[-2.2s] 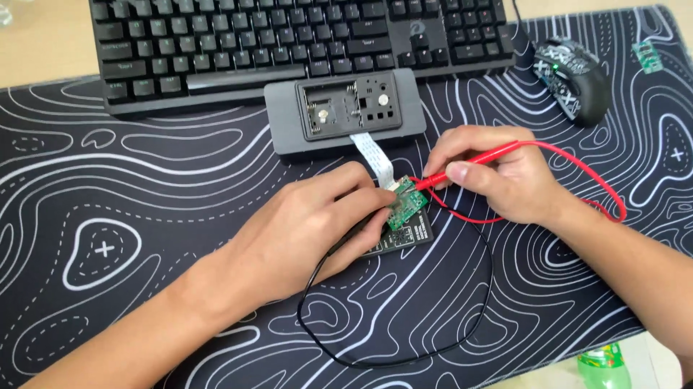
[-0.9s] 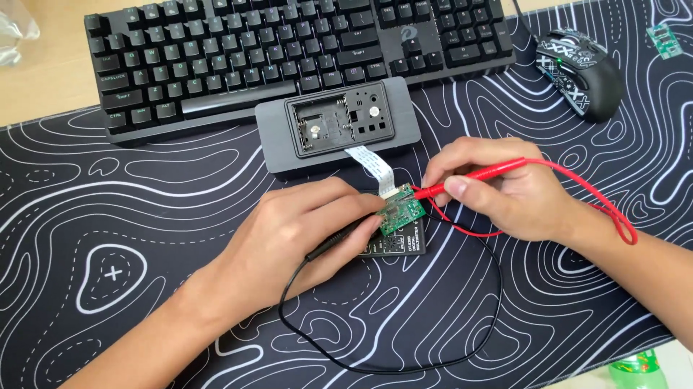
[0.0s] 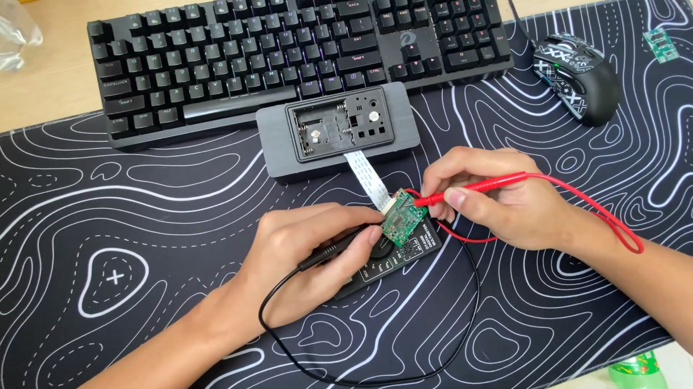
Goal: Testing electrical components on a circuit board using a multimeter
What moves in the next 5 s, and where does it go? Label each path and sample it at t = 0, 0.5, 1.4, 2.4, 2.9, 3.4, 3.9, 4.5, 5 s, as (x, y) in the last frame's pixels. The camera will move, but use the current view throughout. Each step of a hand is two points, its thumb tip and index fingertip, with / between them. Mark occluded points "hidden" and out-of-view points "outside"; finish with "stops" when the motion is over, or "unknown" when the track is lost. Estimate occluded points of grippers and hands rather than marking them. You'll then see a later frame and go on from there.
red multimeter probe: (470, 189) (471, 202) (466, 219) (479, 194) (461, 180) (461, 182) (461, 179) (455, 172) (460, 172)
black multimeter probe: (332, 249) (331, 251) hidden (347, 269) (348, 255) (352, 266) stops
left hand: (376, 235)/(383, 221) (376, 236)/(385, 219) (389, 255)/(381, 239) (387, 237)/(387, 218) (391, 239)/(394, 220) (389, 229)/(386, 214) (386, 230)/(383, 217) stops
right hand: (447, 192)/(427, 196) (443, 203)/(426, 211) (439, 228)/(416, 202) (439, 207)/(427, 190) (430, 198)/(424, 189) (429, 198)/(425, 191) (430, 197)/(425, 189) stops

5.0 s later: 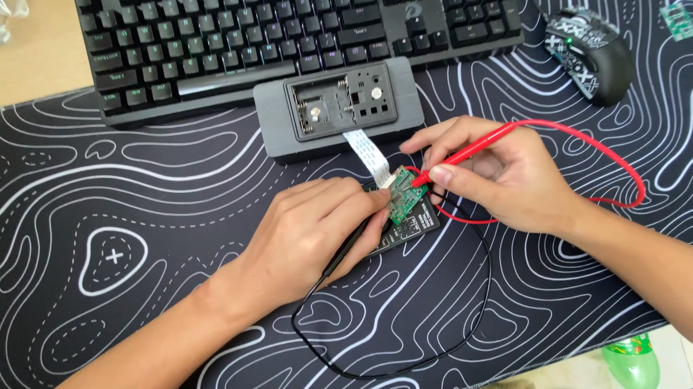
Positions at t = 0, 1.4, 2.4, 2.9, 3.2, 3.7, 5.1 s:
red multimeter probe: (463, 153) (465, 181) (467, 174) (463, 181) (467, 168) (467, 176) (460, 178)
black multimeter probe: (349, 243) (340, 260) (342, 252) stops
green circuit board with ribbon cable: (404, 196) (400, 219) stops
small black multimeter: (391, 225) (385, 248) stops
left hand: (387, 209)/(384, 201) (381, 230)/(380, 224) stops
right hand: (434, 173)/(427, 169) (430, 197)/(431, 197) (429, 191)/(435, 200) (428, 197)/(431, 203) (432, 185)/(435, 196) (431, 191)/(434, 199) (427, 193)/(428, 200)

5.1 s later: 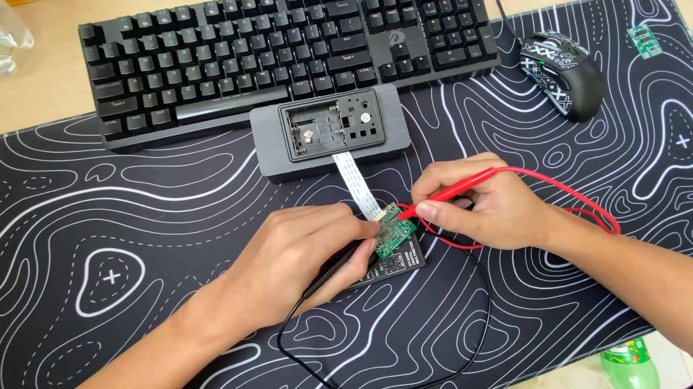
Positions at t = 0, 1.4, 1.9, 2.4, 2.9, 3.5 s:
right hand: (416, 208)/(418, 215) (427, 205)/(406, 199) (424, 209)/(403, 205) stops

